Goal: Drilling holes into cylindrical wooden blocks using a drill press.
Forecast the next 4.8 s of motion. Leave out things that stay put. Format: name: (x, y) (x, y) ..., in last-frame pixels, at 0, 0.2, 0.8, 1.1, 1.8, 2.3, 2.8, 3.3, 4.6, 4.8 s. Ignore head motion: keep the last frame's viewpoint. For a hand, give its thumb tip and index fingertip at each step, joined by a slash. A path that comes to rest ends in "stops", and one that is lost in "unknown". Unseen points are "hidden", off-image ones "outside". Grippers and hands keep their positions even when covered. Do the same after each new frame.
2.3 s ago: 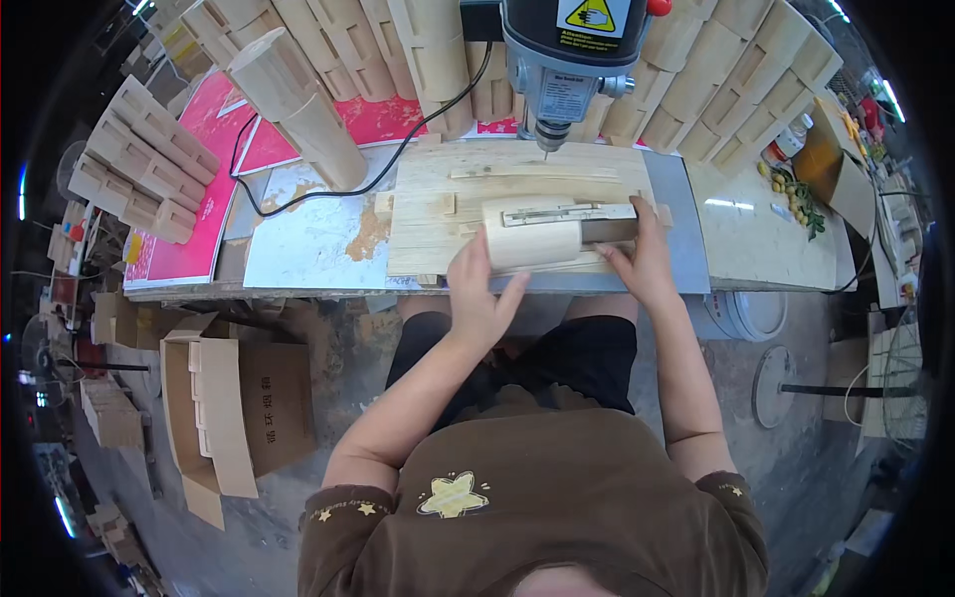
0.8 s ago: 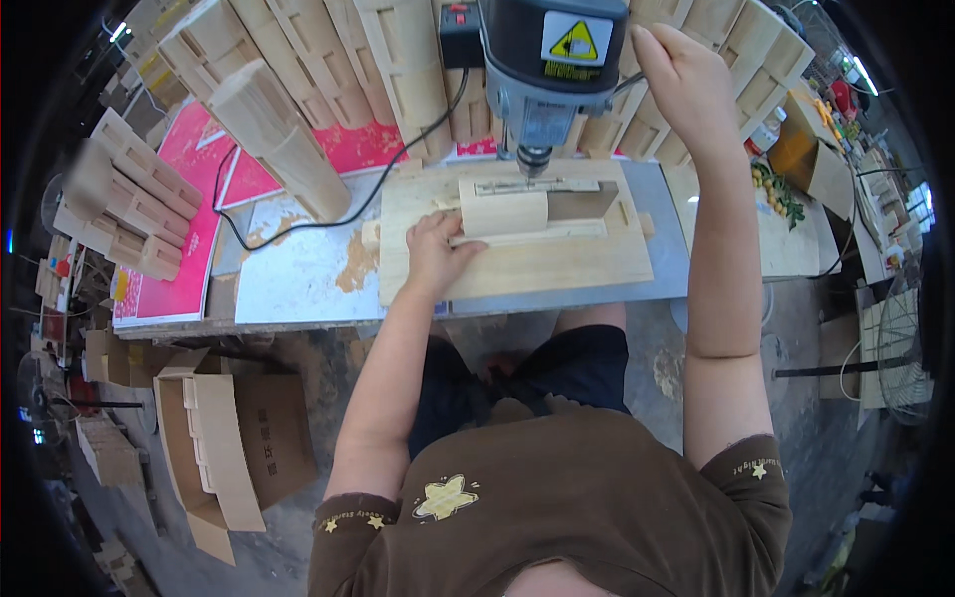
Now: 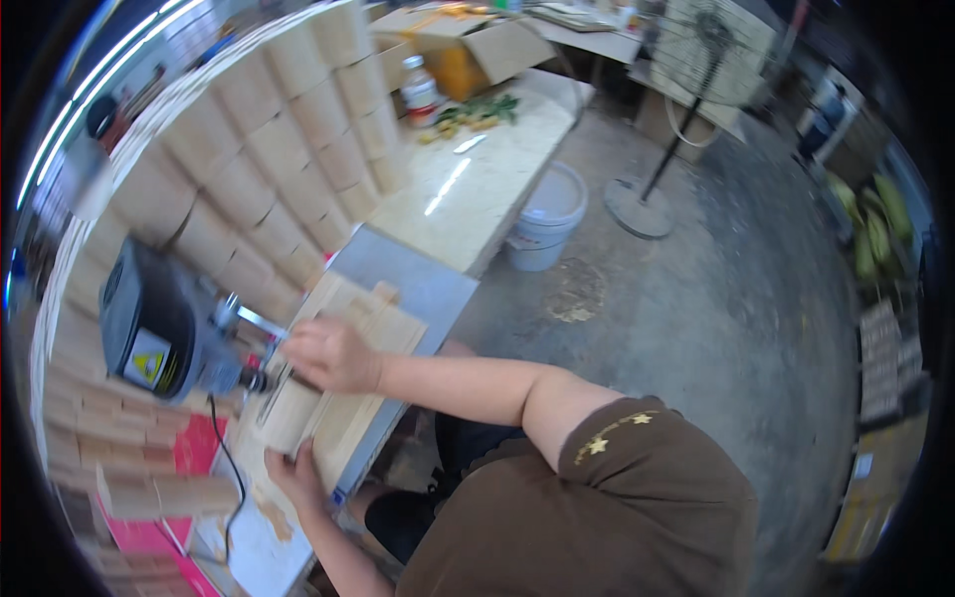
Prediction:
grooved cylindrical wooden block: (289, 415) (288, 411) (318, 374) (317, 373) (290, 397) (291, 383) (297, 478) (309, 486) (308, 382) (305, 387)
wooden drilling jig with metal guide: (316, 394) (321, 380) (354, 326) (351, 330) (334, 312) (318, 337) (344, 401) (355, 417) (336, 346) (331, 350)
drill press feed lever with red knob: (286, 336) (227, 292) (225, 238) (272, 309) (237, 324) (191, 240) stops
left hand: (307, 442)/(291, 433) (306, 436)/(290, 425) (327, 410)/(308, 411) (332, 412)/(311, 406) (313, 421)/(292, 410) (310, 406)/(288, 397) (304, 503)/(286, 497) (277, 493)/(299, 506) (340, 422)/(289, 414) (332, 424)/(288, 415)
right hand: (295, 358)/(288, 346) (228, 322)/(247, 315) (190, 226)/(211, 230) (277, 324)/(280, 324) (223, 332)/(246, 322) (230, 299)/(237, 277) (358, 364)/(345, 346) (363, 379)/(347, 366) (343, 335)/(318, 315) (333, 341)/(308, 324)

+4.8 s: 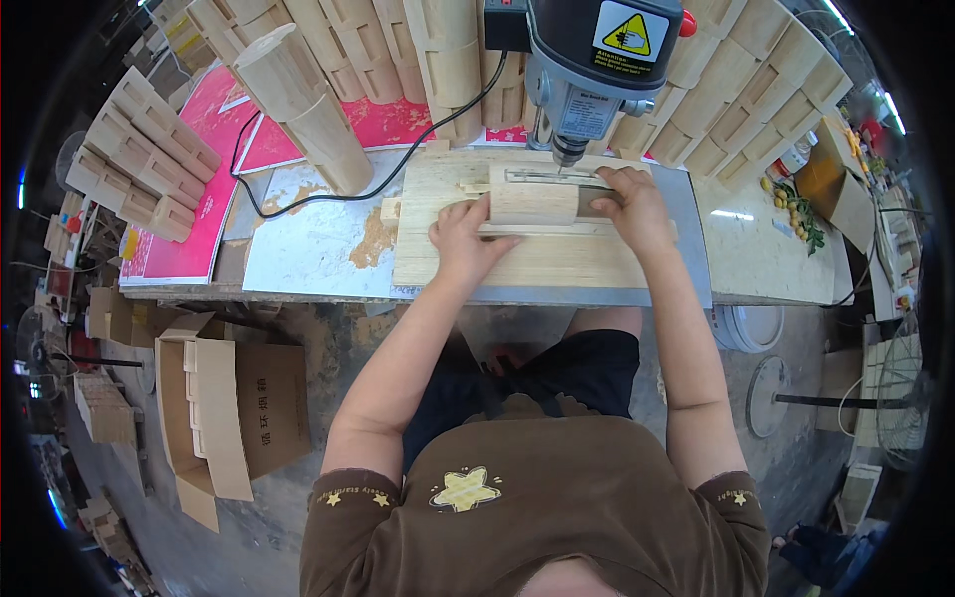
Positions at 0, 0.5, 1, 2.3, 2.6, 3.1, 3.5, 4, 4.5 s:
grooved cylindrical wooden block: (534, 199) (529, 199) (523, 199) (557, 200) (556, 200) (534, 203) (536, 199) (434, 242) (450, 276)
wooden drilling jig with metal guide: (591, 206) (594, 206) (589, 205) (619, 207) (608, 209) (593, 205) (599, 206) (572, 239) (542, 265)
drill press feed lever with red knob: (682, 30) (681, 29) (660, 126) (687, 105) (647, 162) (673, 85) (675, 35) stops
left hand: (514, 244)/(492, 196) (504, 236)/(493, 202) (499, 238)/(485, 199) (531, 235)/(518, 209) (529, 234)/(519, 209) (519, 236)/(504, 214) (521, 232)/(507, 211) (412, 262)/(405, 247) (423, 251)/(424, 250)
right hand: (600, 203)/(601, 171) (686, 2)/outside (671, 136)/(666, 126) (687, 73)/(681, 88) (635, 182)/(632, 175) (658, 62)/(665, 81) (623, 119)/(632, 86) (600, 237)/(606, 218) (573, 260)/(581, 240)

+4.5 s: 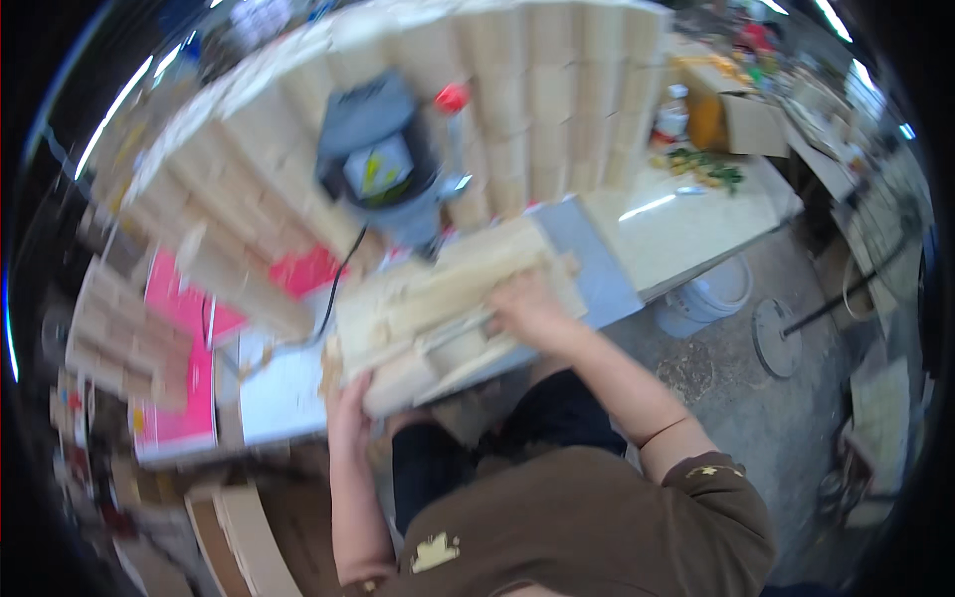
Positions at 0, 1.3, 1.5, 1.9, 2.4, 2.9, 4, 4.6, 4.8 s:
grooved cylindrical wooden block: (397, 379) (453, 284) (440, 296) (416, 303) (403, 300) (419, 299) (440, 287) (440, 294) (441, 284)
wooden drilling jig with metal guide: (467, 343) (500, 271) (488, 275) (470, 280) (462, 276) (476, 278) (498, 269) stops
drill press feed lever with red knob: (454, 113) (454, 113) (454, 113) (454, 113) (454, 113) (454, 113) (464, 96) (485, 219) (494, 221)
left hand: (366, 367)/(371, 365) (442, 327)/(419, 306) (434, 333)/(414, 314) (410, 341)/(397, 327) (408, 334)/(394, 323) (419, 335)/(403, 324) (433, 328)/(411, 313) (430, 333)/(411, 308) (430, 324)/(413, 304)
right hand: (492, 328)/(491, 309) (491, 267)/(484, 242) (499, 262)/(503, 226) (487, 280)/(523, 245) (468, 286)/(509, 245) (479, 292)/(518, 245) (452, 74)/(471, 86) (501, 233)/(493, 228) (499, 242)/(492, 232)

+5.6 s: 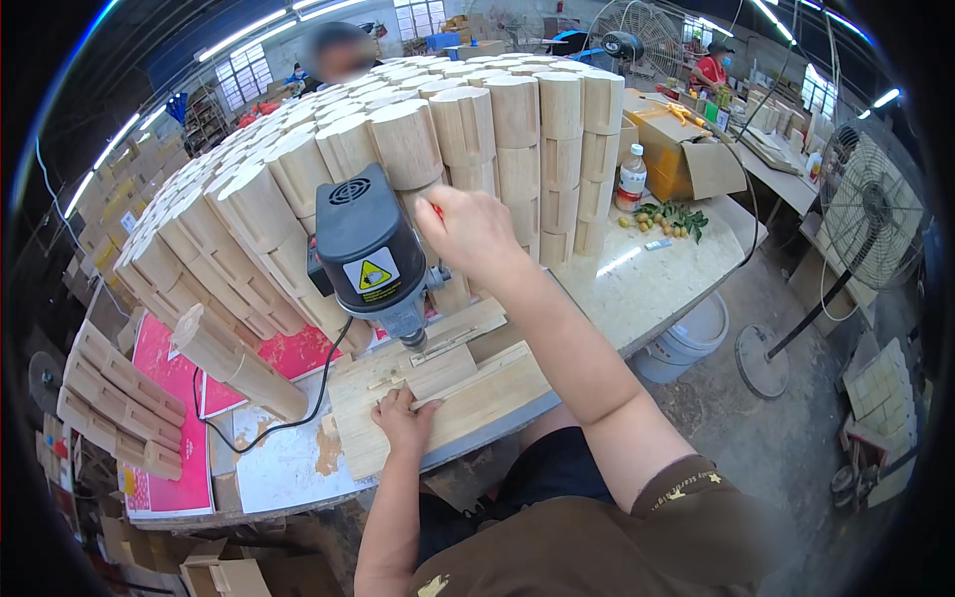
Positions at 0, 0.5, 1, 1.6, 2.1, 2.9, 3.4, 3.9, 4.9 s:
grooved cylindrical wooden block: (439, 370) (444, 372) (434, 375) (452, 359) (385, 426) (316, 471) (283, 482) (289, 479) (133, 451)
wooden drilling jig with metal guide: (486, 345) (477, 365) (464, 372) (500, 340) (460, 400) (492, 394) (481, 416) (498, 405) (513, 400)
drill press feed lever with red knob: (436, 221) (473, 314) (464, 301) (434, 205) stops
left hand: (436, 403)/(418, 387) (440, 403)/(421, 392) (437, 404)/(418, 388) (446, 392)/(422, 378) (378, 457)/(355, 436) (293, 470)/(297, 472) (306, 486)/(277, 480) (318, 490)/(280, 490) (146, 451)/(133, 462)
right hand: (423, 204)/(434, 215) (473, 332)/(472, 332) (456, 307)/(464, 307) (480, 311)/(478, 277) (492, 377)/(487, 360) (540, 372)/(530, 356) (525, 391)/(515, 376) (533, 387)/(528, 371) (559, 392)/(561, 373)

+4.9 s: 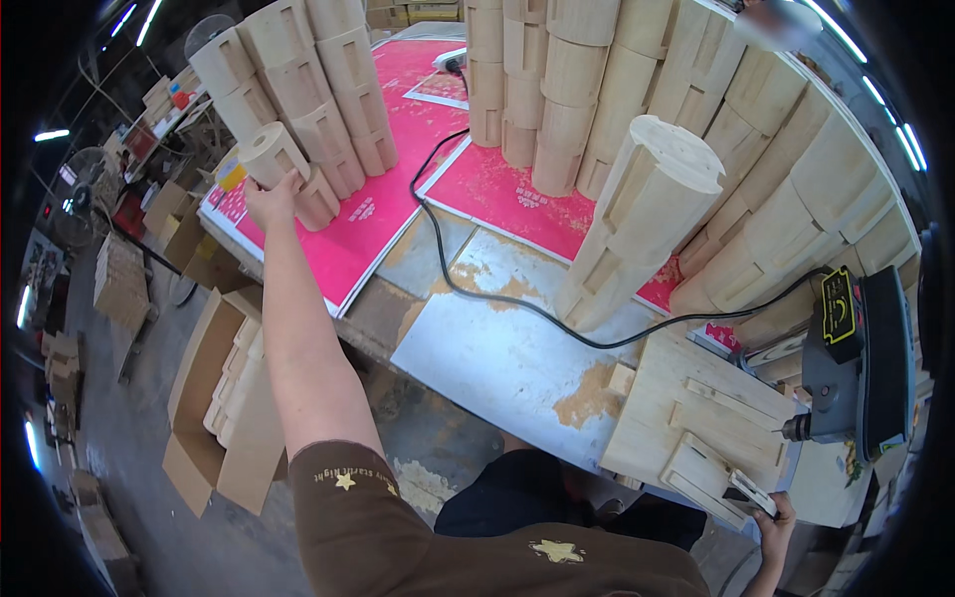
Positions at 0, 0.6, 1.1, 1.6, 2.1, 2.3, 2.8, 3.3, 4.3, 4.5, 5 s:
grooved cylindrical wooden block: (661, 187) (661, 187) (655, 180) (725, 453) (705, 477) (705, 486) (734, 489) (739, 447) (725, 418) stops
wooden drilling jig with metal guide: (719, 481) (718, 482) (718, 472) (714, 473) (723, 476) (723, 480) (738, 477) (760, 459) (751, 433) stops
drill press feed lever with red knob: (899, 389) (899, 389) (899, 389) (899, 389) (899, 389) (899, 389) (899, 389) (899, 389) (896, 376) (871, 434) (820, 452)
left hand: (294, 171)/(260, 170) (409, 154)/(345, 129) (670, 227)/(585, 137) (679, 432)/(741, 404) (657, 474)/(715, 442) (653, 484)/(714, 455) (692, 501)/(726, 454) (688, 474)/(706, 428) (681, 431)/(690, 402) (680, 429)/(691, 402) (675, 430)/(684, 406)
right hand: (753, 515)/(764, 503) (748, 518)/(760, 505) (743, 503)/(754, 490) (744, 486)/(755, 470) (755, 478)/(761, 463) (756, 479)/(762, 464) (748, 479)/(766, 459) (758, 453)/(795, 436) (902, 338)/(889, 336) (879, 410)/(874, 412) (804, 456)/(810, 448)

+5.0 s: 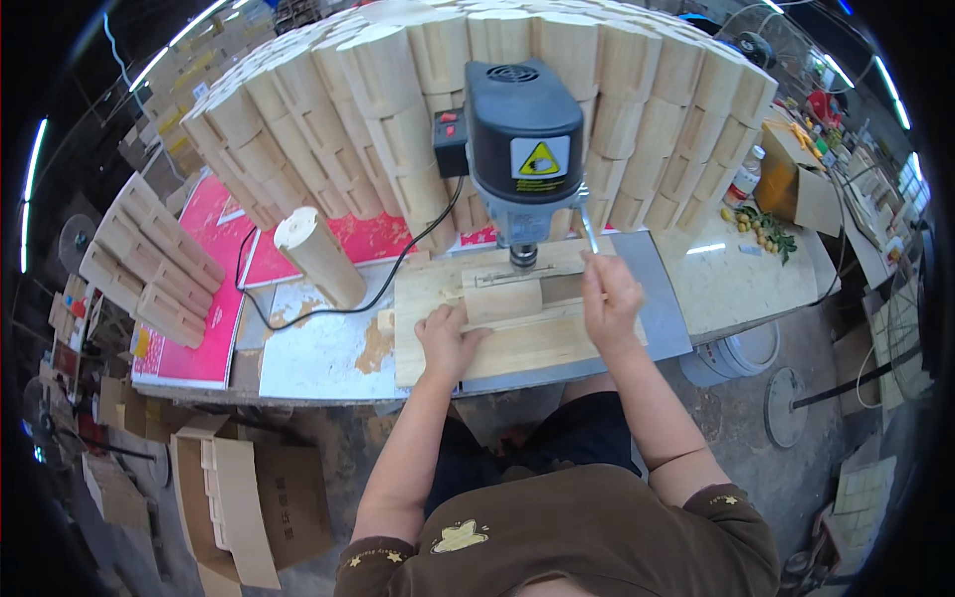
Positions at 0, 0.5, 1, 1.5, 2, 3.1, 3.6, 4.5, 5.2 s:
grooved cylindrical wooden block: (503, 297) (497, 297) (526, 289) (536, 287) (535, 289) (442, 360) (519, 333) (503, 289) (504, 292)
wooden drilling jig with metal guide: (560, 294) (555, 288) (585, 284) (580, 286) (589, 285) (535, 336) (573, 333) (560, 286) (562, 287)
drill press feed lever with red knob: (594, 248) (589, 187) (609, 168) (596, 254) (610, 131) (595, 109) (595, 109) (595, 109) (595, 218)
left hand: (483, 332)/(471, 309) (483, 330)/(469, 302) (506, 325)/(493, 297) (513, 323)/(501, 294) (513, 326)/(497, 292) (415, 345)/(413, 365) (496, 352)/(476, 335) (486, 330)/(466, 298) (486, 327)/(472, 307)
right hand: (587, 265)/(585, 254) (585, 166)/(593, 179) (595, 150)/(597, 156) (585, 266)/(582, 258) (591, 112)/(598, 119) (577, 329)/(580, 310) (583, 328)/(582, 304) (612, 181)/(626, 149) (598, 235)/(597, 236)

